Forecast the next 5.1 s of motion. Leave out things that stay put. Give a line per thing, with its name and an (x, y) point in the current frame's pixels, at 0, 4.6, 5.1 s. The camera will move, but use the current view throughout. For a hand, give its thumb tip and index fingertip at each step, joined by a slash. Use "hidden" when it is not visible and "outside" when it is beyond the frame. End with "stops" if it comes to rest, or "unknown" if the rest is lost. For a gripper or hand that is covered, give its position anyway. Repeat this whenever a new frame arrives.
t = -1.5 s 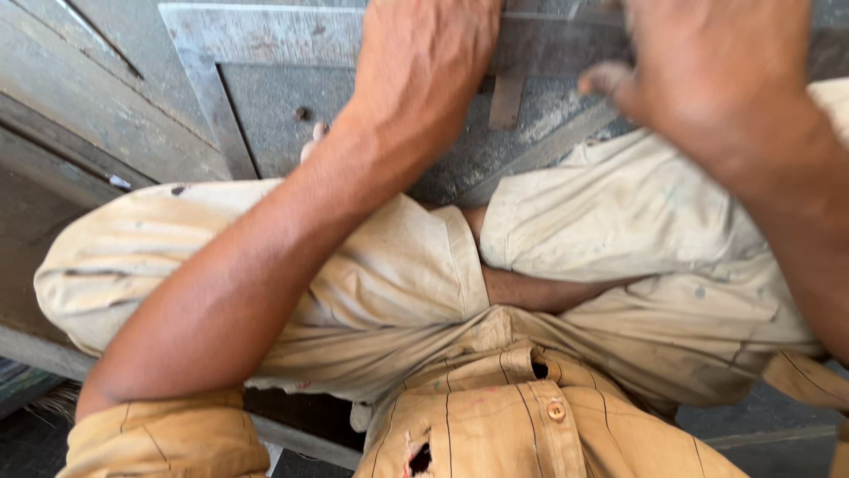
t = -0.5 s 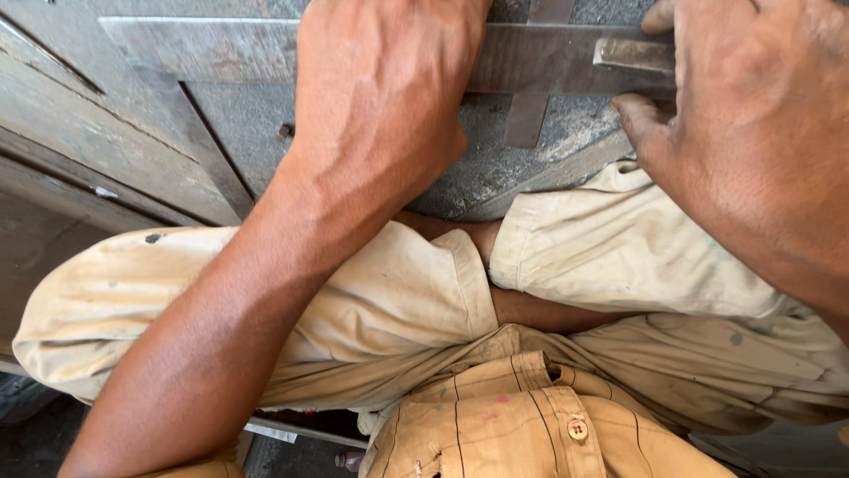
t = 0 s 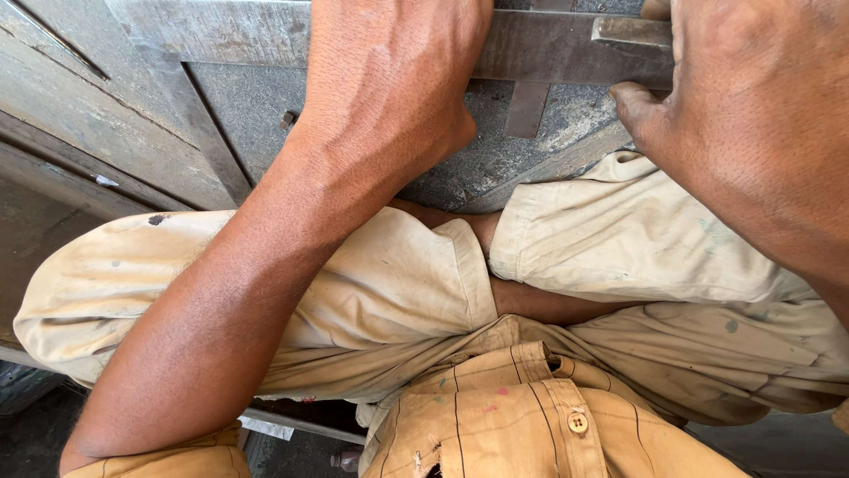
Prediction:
L-shaped steel square: (517, 45) (547, 60) (544, 58)
left hand: (430, 68)/(457, 9) (430, 67)/(433, 34) unknown

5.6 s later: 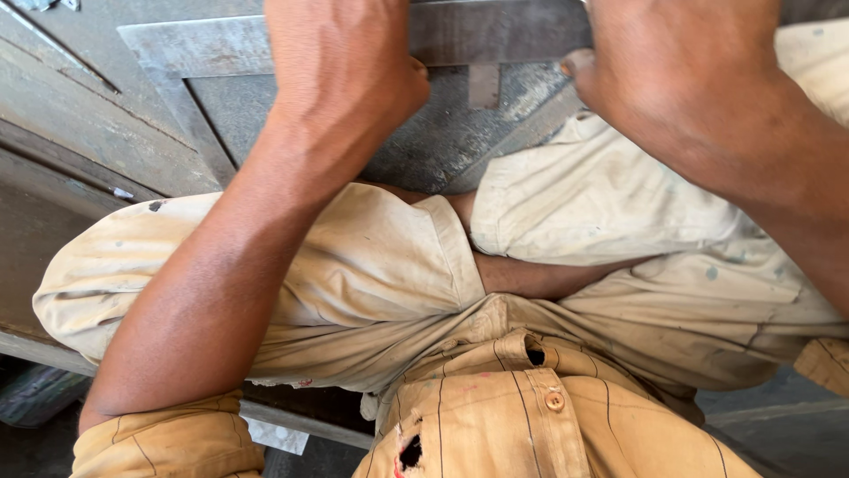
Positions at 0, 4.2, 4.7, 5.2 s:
L-shaped steel square: (494, 32) (502, 29) (510, 43) (515, 53)
left hand: (398, 53)/(382, 14) (449, 61)/(429, 27) (434, 63)/(425, 32) (366, 125)/(301, 93)

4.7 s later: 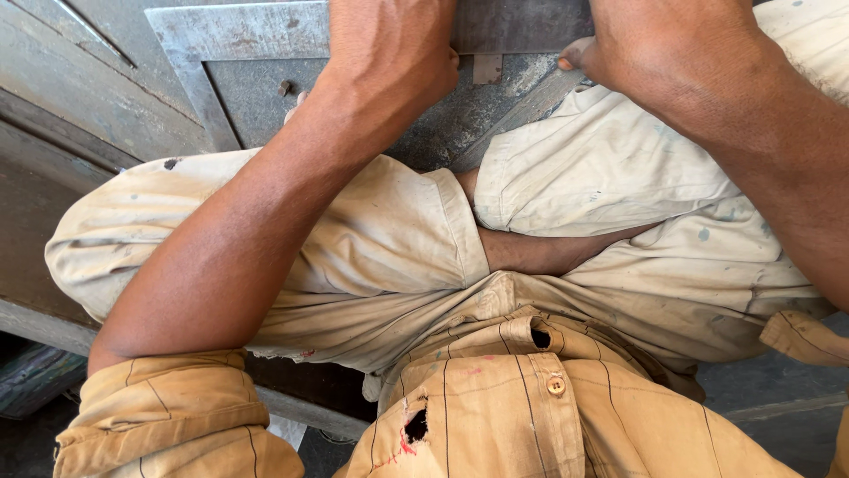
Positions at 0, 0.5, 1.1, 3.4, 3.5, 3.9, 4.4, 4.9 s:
L-shaped steel square: (511, 25) (516, 28) (503, 39) (492, 28) (486, 24) (480, 28) (487, 15) outside
small steel chisel: hidden hidden (556, 32) (541, 6) (538, 3) (526, 17) outside outside
narrow rusty metal strip: (487, 68) (487, 68) (487, 68) outside outside outside outside outside
left hand: (439, 45)/(431, 13) (373, 100)/(313, 66) (357, 67)/outside outside outside outside outside (431, 13)/outside

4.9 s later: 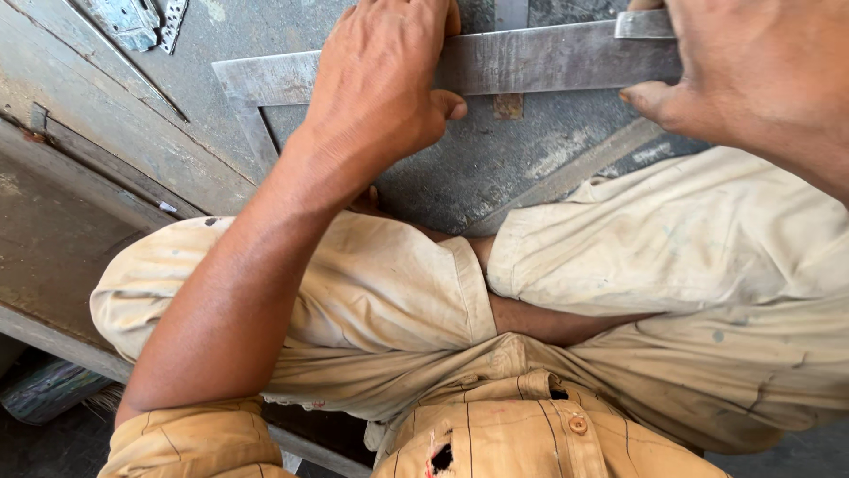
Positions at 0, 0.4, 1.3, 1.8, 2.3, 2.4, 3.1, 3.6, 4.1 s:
L-shaped steel square: (550, 58) (530, 43) (539, 26) (540, 25) (540, 26) (542, 25) (564, 19) (557, 18) (547, 22)
small steel chisel: (650, 24) outside outside outside outside outside outside outside outside
left hand: (462, 104)/(442, 35) (456, 86)/(438, 6) (448, 77)/(443, 5) (451, 78)/(442, 7) (452, 76)/outside (452, 77)/outside (453, 67)/outside (456, 62)/outside (499, 32)/outside
right hand: (626, 90)/(645, 12) (629, 61)/(665, 16) (617, 64)/(654, 0) (616, 58)/(650, 1) (613, 60)/(644, 7) (612, 60)/(643, 11) (629, 55)/outside (631, 54)/outside outside

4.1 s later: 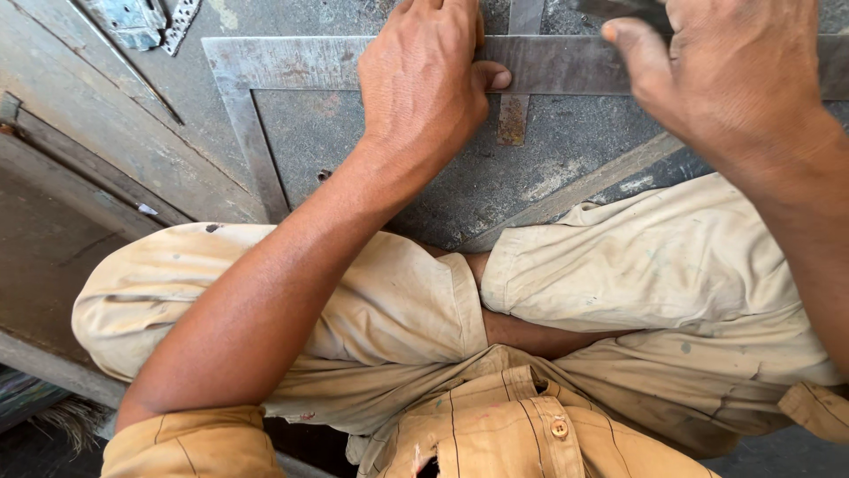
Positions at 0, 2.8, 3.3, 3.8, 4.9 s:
L-shaped steel square: (550, 64) (541, 68) (546, 74) (523, 55) (532, 56)
small steel chisel: (630, 9) hidden (571, 69) (603, 49) (607, 49)
left hand: (505, 68)/(468, 24) (391, 60)/(401, 28) (389, 92)/(427, 16) (386, 78)/(416, 31) (391, 62)/(423, 7)

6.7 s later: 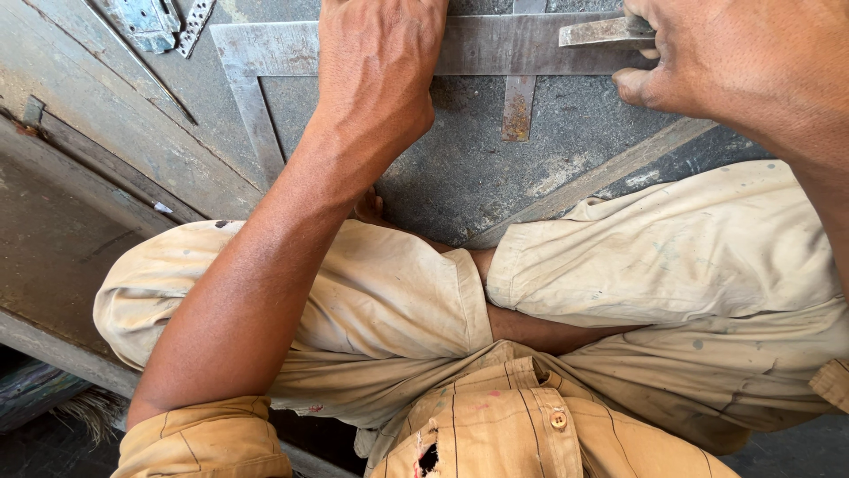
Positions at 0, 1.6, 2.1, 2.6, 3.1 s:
L-shaped steel square: (541, 45) (549, 37) (557, 40) (566, 50) (529, 57)
small steel chisel: (610, 32) hidden hidden (595, 24) (616, 22)

